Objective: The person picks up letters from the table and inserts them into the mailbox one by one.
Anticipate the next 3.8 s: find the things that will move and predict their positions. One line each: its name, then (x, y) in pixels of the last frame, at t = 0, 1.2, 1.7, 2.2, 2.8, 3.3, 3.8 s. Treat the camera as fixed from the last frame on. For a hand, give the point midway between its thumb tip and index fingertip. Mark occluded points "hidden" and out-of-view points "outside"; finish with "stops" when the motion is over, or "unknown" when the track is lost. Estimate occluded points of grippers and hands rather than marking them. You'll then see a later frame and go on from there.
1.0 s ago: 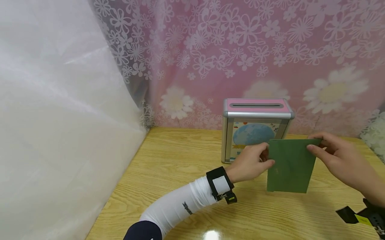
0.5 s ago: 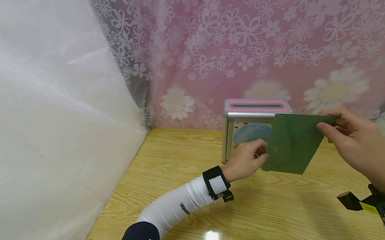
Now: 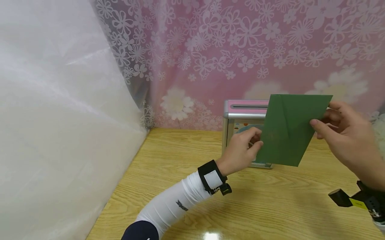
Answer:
green envelope: (290, 129) (273, 70) (265, 77) (262, 90) (257, 99) (254, 103) (254, 106)
left hand: (265, 140) (249, 86) (245, 93) (244, 91) (242, 91) (240, 102) (240, 105)
right hand: (315, 113) (292, 69) (288, 65) (281, 70) (270, 92) (269, 100) (269, 103)

